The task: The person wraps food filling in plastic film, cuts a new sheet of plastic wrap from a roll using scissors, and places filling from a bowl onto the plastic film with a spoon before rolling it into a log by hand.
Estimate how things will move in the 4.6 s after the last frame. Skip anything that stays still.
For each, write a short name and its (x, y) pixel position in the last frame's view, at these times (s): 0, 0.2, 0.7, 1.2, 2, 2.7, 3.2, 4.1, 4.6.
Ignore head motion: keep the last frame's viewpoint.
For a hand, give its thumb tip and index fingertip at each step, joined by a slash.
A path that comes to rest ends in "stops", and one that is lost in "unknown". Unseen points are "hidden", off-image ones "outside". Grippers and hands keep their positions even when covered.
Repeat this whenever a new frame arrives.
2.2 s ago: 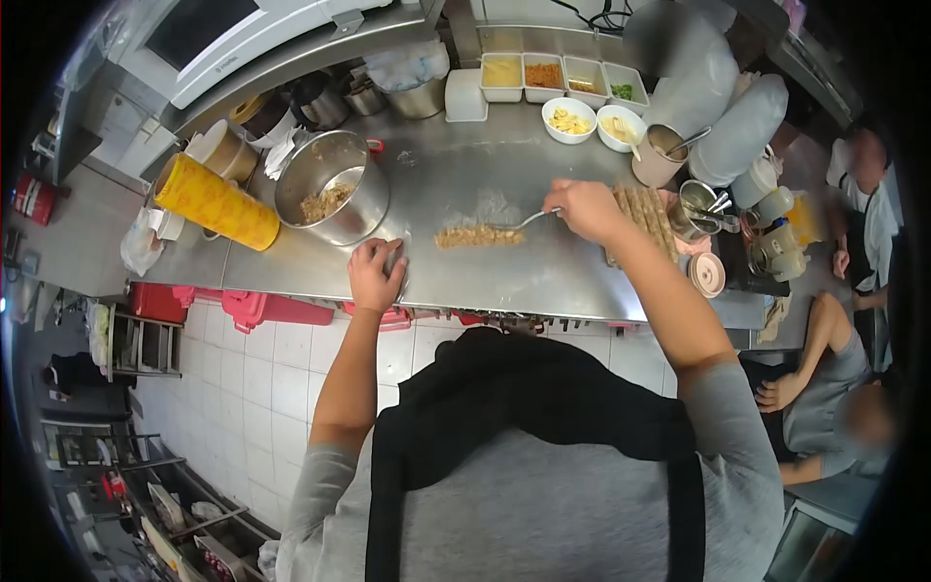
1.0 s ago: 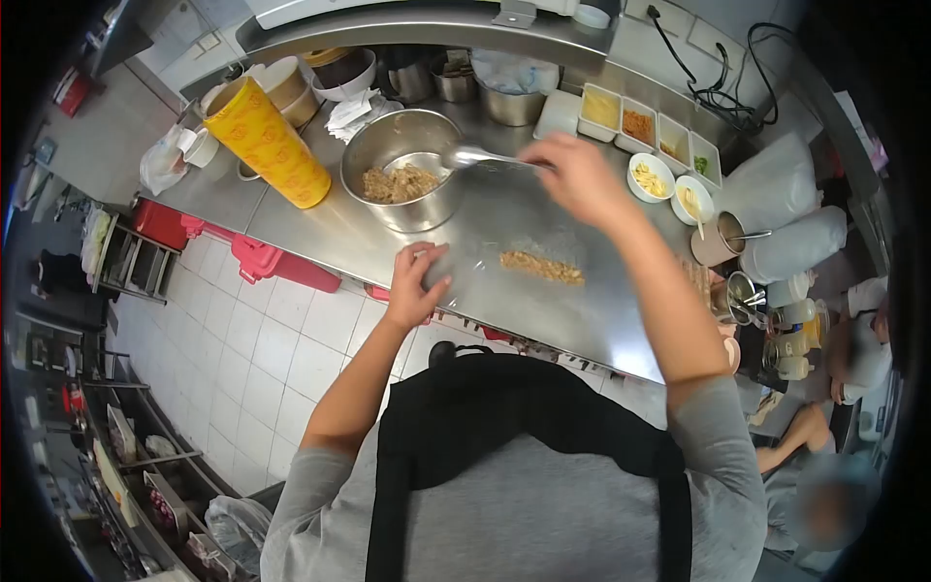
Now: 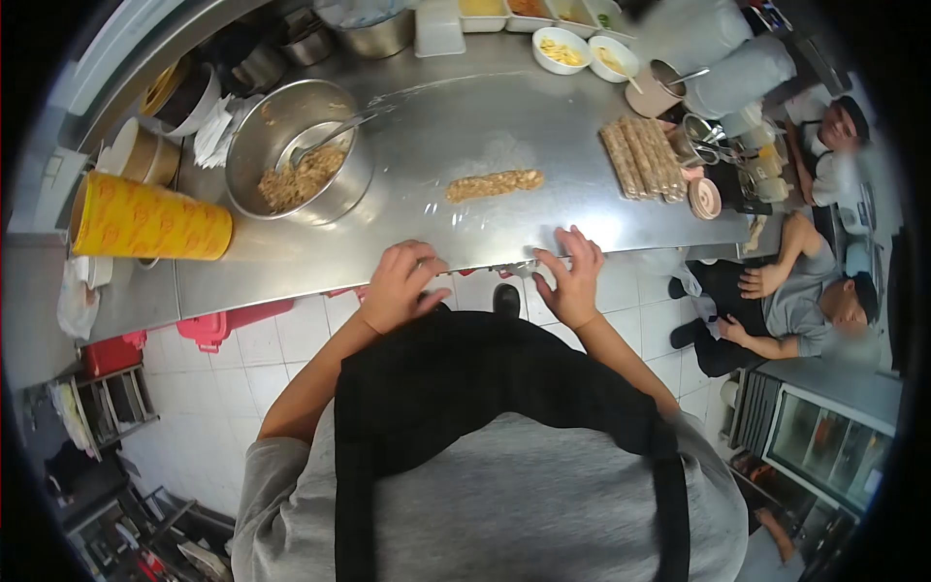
log of filling in plastic film: (495, 185) (495, 185) (485, 186) (489, 185) (485, 159) (482, 165) (489, 166) (474, 147) (462, 129)
left hand: (444, 288)/(443, 265) (508, 295)/(514, 252) (488, 224)/(486, 222) (429, 154)/(425, 153) (486, 175)/(481, 145) (477, 184)/(479, 155) (484, 179)/(485, 151) (475, 155)/(477, 141) (470, 131)/(472, 115)
right hand: (538, 276)/(536, 256) (536, 270)/(539, 265) (536, 223)/(539, 216) (565, 148)/(567, 145) (501, 169)/(494, 144) (506, 172)/(497, 152) (507, 170)/(499, 152) (501, 148)/(489, 137) (494, 134)/(485, 126)

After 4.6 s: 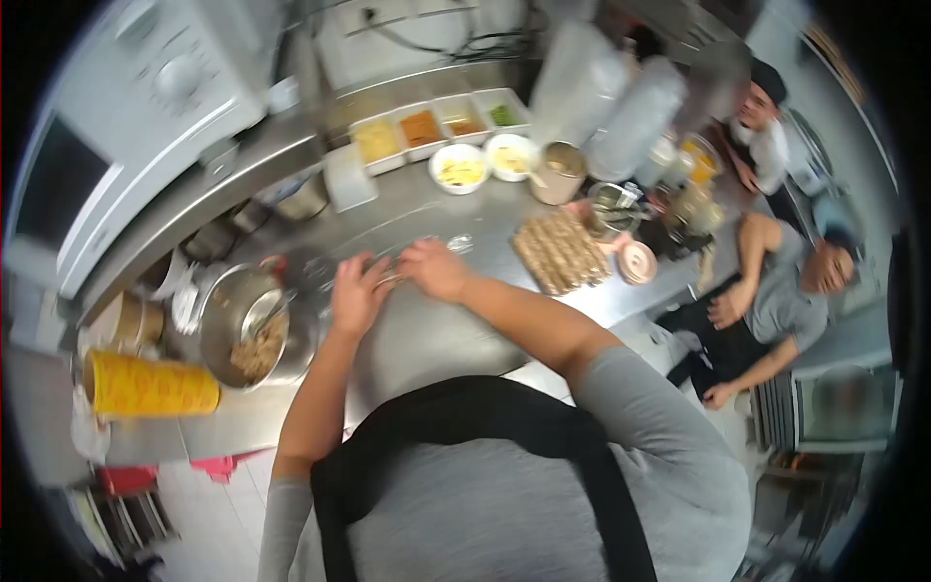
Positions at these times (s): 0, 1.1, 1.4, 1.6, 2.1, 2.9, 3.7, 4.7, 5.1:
log of filling in plastic film: (391, 272) (370, 228) (378, 231) (414, 282) (427, 321) (399, 258) (435, 348) (393, 217) (391, 218)
left hand: (387, 284)/(385, 270) (340, 225)/(333, 216) (334, 261)/(331, 254) (351, 309)/(350, 308) (380, 348)/(375, 345) (352, 277)/(349, 277) (380, 374)/(379, 370) (359, 236)/(360, 234) (379, 228)/(378, 226)
right hand: (410, 280)/(402, 273) (390, 208)/(388, 203) (426, 213)/(423, 207) (465, 257)/(461, 252) (483, 309)/(479, 301) (438, 233)/(444, 231) (487, 326)/(488, 323) (416, 207)/(421, 208) (404, 212)/(407, 212)

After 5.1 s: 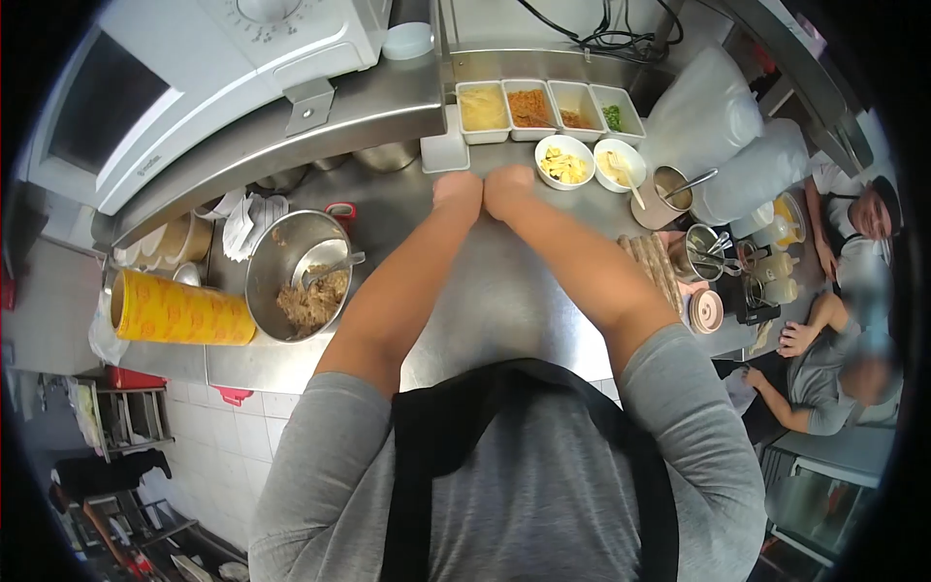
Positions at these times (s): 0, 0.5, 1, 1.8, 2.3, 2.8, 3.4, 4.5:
log of filling in plastic film: (480, 194) (476, 194) (472, 186) (626, 284) (640, 279) (625, 284) stops
yellow roll of plastic wrap: (182, 310) (182, 310) (182, 310) (182, 310) (182, 310) (185, 310) (194, 422) (493, 348)
left hand: (465, 202)/(465, 198) (457, 191)/(459, 190) (461, 194)/(467, 180) (619, 269)/(628, 268) (606, 294)/(628, 281) (124, 285)/(104, 286) (108, 455)/(109, 451) (392, 393)/(398, 387)
right hand: (496, 193)/(498, 192) (499, 183)/(497, 184) (495, 186)/(491, 185) (628, 310)/(634, 301) (602, 308)/(626, 267) (447, 378)/(447, 341) (445, 391)/(446, 376) (564, 358)/(572, 341)

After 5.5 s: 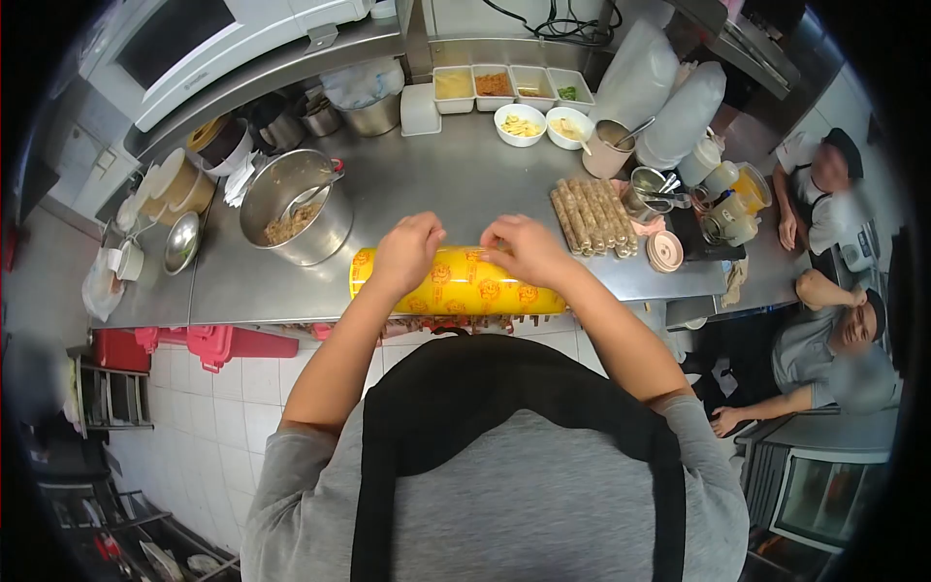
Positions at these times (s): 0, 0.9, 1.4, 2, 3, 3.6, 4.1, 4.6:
yellow roll of plastic wrap: (463, 281) (460, 290) (459, 289) (461, 286) (455, 262) (454, 269) (449, 274) (448, 279)
clear sheet of plastic film: hidden hidden hidden hidden hidden (456, 231) (445, 231) (431, 255)
left hand: (445, 239)/(434, 234) (494, 253)/(490, 246) (494, 257)/(490, 254) (438, 262)/(425, 252) (451, 227)/(445, 220) (428, 240)/(412, 236) (388, 261)/(374, 254) (347, 281)/(334, 267)
right hand: (487, 251)/(494, 241) (543, 236)/(545, 230) (673, 442)/(627, 349) (508, 248)/(512, 242) (488, 203)/(495, 199) (495, 215)/(500, 212) (501, 214)/(512, 212) (528, 247)/(532, 243)

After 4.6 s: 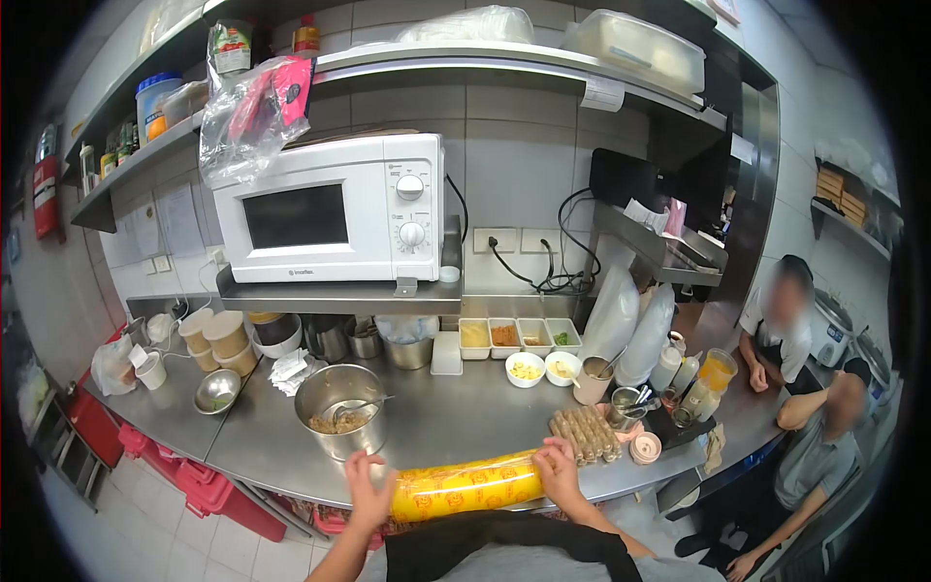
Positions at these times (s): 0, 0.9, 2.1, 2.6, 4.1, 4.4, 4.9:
yellow roll of plastic wrap: (467, 487) (478, 510) (484, 526) (470, 525) (477, 526) (477, 526) (463, 524)
clear sheet of plastic film: (463, 463) (483, 486) (477, 464) (491, 455) (469, 460) (462, 458) (473, 459)
left hand: (392, 474)/(383, 461) (412, 483)/(413, 478) (410, 470)/(405, 467) (406, 426)/(404, 424) (445, 464)/(440, 431) (401, 487)/(397, 471) (414, 512)/(412, 511)
right hand: (536, 457)/(538, 454) (537, 459)/(542, 462) (541, 455)/(543, 450) (563, 420)/(565, 414) (491, 456)/(497, 424) (512, 469)/(503, 446) (374, 386)/(371, 383)

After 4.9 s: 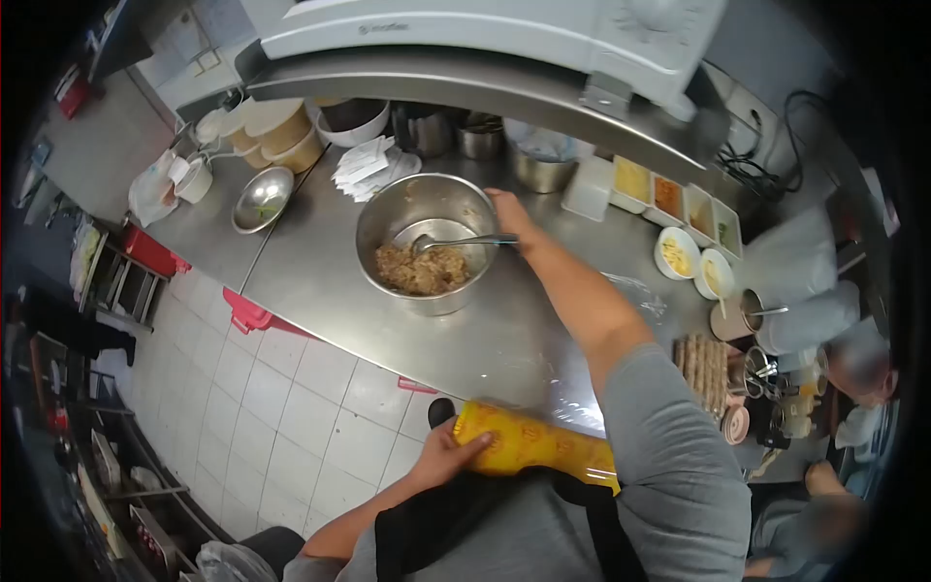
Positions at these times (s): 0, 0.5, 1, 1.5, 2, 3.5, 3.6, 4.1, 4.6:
metal spoon: (463, 242) (463, 242) (463, 242) (463, 242) (463, 242) (463, 242) (463, 242) (460, 241) (447, 206)
yellow roll of plastic wrap: (538, 447) (541, 455) (540, 463) (533, 471) (532, 473) (232, 269) (245, 258) (273, 189) (257, 184)
red-handled scissors: (524, 223) (540, 227) (688, 472) (656, 478) (645, 464) (337, 284) (349, 244) stops
left hand: (492, 437)/(488, 420) (488, 451)/(489, 431) (473, 472)/(475, 456) (460, 463)/(466, 452) (458, 464)/(465, 454) (182, 235)/(175, 209) (206, 205)/(197, 181) (252, 147)/(233, 123) (376, 273)/(359, 256)
right hand: (481, 211)/(477, 203) (551, 232)/(557, 234) (697, 485)/(694, 475) (663, 492)/(665, 486) (651, 483)/(654, 472) (321, 330)/(323, 305) (306, 378)/(296, 318) (482, 262)/(478, 245) (456, 208)/(458, 209)

